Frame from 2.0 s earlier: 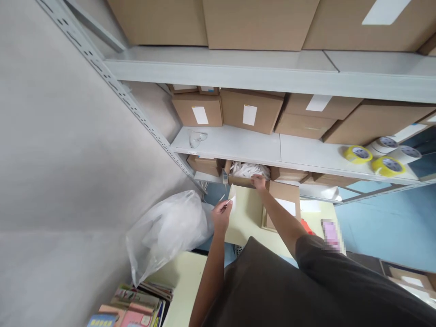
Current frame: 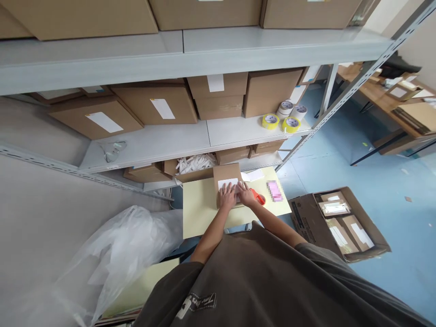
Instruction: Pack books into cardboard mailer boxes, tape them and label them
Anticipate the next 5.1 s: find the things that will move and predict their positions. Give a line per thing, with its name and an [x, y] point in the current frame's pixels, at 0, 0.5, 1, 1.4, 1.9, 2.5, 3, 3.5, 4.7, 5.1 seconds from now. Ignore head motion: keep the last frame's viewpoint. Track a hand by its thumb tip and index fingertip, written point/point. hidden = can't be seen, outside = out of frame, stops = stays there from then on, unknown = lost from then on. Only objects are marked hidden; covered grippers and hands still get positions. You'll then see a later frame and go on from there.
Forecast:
cardboard mailer box: [228, 183] [228, 183] [209, 190] [224, 175] [309, 179] [374, 214] [373, 219] [370, 229] stops
white shipping label: [233, 191] [231, 195] [211, 187] [228, 175] [316, 179] [387, 213] [383, 216] [379, 226] stops
orange and blue tape dispenser: [258, 197] [258, 197] [258, 197] [258, 197] [258, 197] [258, 197] [258, 197] [258, 197] [256, 195] [258, 185]
left hand: [236, 194]/[236, 185] [231, 198]/[230, 188] [205, 203]/[198, 195] [217, 196]/[210, 183] [312, 194]/[308, 182] [407, 230]/[389, 215] [383, 199]/[378, 193] [306, 173]/[300, 163] [253, 211]/[251, 205] [244, 195]/[242, 188]
right hand: [239, 195]/[236, 186] [245, 206]/[245, 200] [220, 200]/[223, 191] [237, 197]/[242, 185] [336, 209]/[338, 201] outside outside [338, 172]/[333, 166] [254, 204]/[254, 200] [259, 193]/[259, 187]

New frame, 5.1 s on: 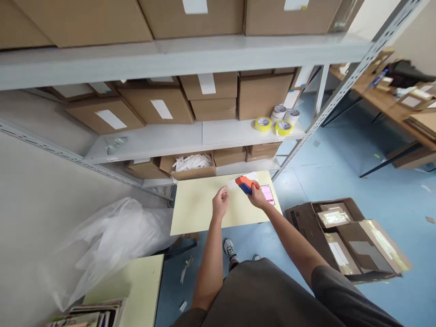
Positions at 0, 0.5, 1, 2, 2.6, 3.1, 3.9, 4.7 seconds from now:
orange and blue tape dispenser: [247, 185] [245, 174] [237, 175] [239, 144] [234, 131] [239, 132] stops
left hand: [229, 193]/[228, 186] [230, 174]/[232, 166] [220, 166]/[222, 169] [215, 150]/[206, 142] [213, 154]/[211, 152] [204, 167]/[201, 161] [112, 293]/[102, 287] outside
right hand: [246, 194]/[247, 188] [245, 184]/[251, 180] [238, 184]/[242, 178] [241, 151]/[243, 146] [236, 133]/[236, 129] [221, 147]/[217, 142] [130, 245]/[119, 241] outside

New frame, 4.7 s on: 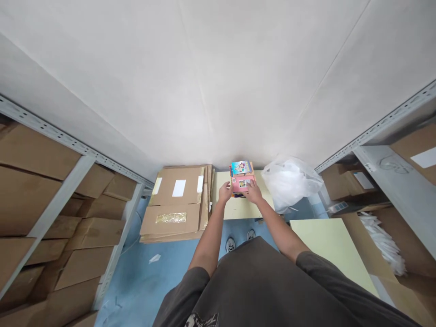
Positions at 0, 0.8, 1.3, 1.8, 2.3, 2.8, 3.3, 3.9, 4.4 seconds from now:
small picture book with pink back cover: [243, 183] [249, 187] [323, 218] [420, 273] outside outside outside outside outside
left hand: [235, 186]/[232, 183] [240, 186]/[239, 183] [315, 212]/[312, 204] [416, 284]/[401, 264] [430, 299]/outside outside outside outside outside
right hand: [244, 192]/[247, 182] [260, 190]/[262, 182] [348, 234]/[348, 225] outside outside outside outside outside outside

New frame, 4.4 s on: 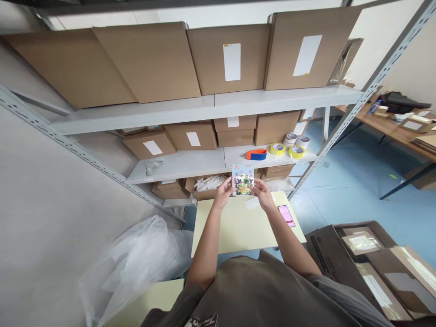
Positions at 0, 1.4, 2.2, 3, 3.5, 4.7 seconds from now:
orange and blue tape dispenser: [256, 154] [256, 154] [256, 154] [256, 154] [255, 154] [270, 212]
small picture book with pink back cover: [243, 180] [227, 210] [208, 210] stops
left hand: [236, 187]/[232, 176] [223, 215]/[223, 209] [208, 222]/[209, 213] [217, 197]/[216, 187] [243, 181]/[244, 172] [238, 207]/[242, 203]
right hand: [249, 187]/[250, 181] [232, 214]/[234, 210] [210, 217]/[207, 212] [240, 198]/[239, 192] [262, 160]/[261, 153] [271, 218]/[269, 214]

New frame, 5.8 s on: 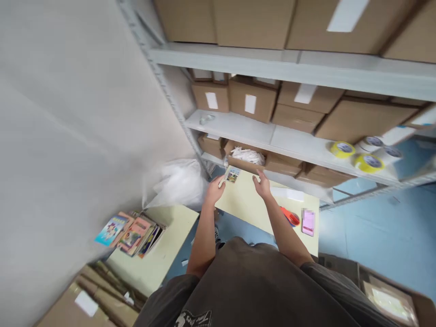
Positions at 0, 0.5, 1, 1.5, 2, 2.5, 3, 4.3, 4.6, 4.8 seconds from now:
translucent plastic wrapping sheet: hidden hidden hidden hidden hidden [143, 173] [154, 159] [254, 182] [250, 188] [250, 193]
left hand: [223, 182]/[226, 176] [159, 191]/[159, 185] [165, 190]/[168, 189] [171, 193]/[170, 190] [164, 190]/[168, 190] [141, 174]/[144, 174] [136, 156]/[141, 157] [241, 172]/[240, 174] [239, 178]/[240, 176] [242, 181]/[243, 179]
right hand: [254, 176]/[254, 169] [184, 172]/[182, 165] [175, 178]/[174, 177] [181, 189]/[181, 184] [179, 189]/[175, 185] [164, 179]/[162, 168] [175, 160]/[184, 160] [269, 197]/[265, 196] [260, 206]/[257, 204] [257, 213]/[253, 210]

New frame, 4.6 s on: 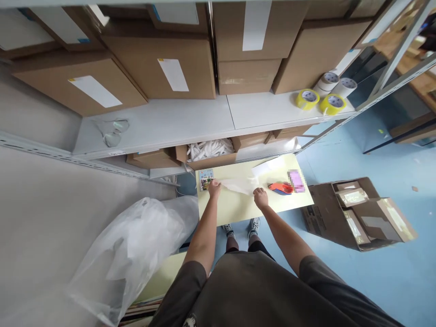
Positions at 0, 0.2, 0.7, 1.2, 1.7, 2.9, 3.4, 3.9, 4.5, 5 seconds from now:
small picture book with pink back cover: [206, 179] [206, 179] [206, 179] [206, 179] [206, 179] [205, 183] [203, 184] [235, 189] stops
translucent plastic wrapping sheet: [238, 185] [241, 190] [245, 192] [246, 191] stops
left hand: [221, 182]/[219, 179] [226, 184]/[225, 181] [238, 209]/[233, 189] [241, 210]/[234, 191] [226, 198]/[221, 189] [203, 190]/[201, 186] [199, 191]/[198, 185] [232, 197]/[231, 193] [231, 200]/[232, 199] [232, 197]/[232, 196]
right hand: [257, 196]/[252, 195] [256, 202]/[251, 202] [249, 201]/[248, 191] [251, 202]/[250, 189] [251, 187]/[249, 178] [210, 192]/[206, 184] [211, 186]/[213, 177] [242, 191]/[241, 188] [243, 196]/[241, 190] [244, 204]/[240, 193]

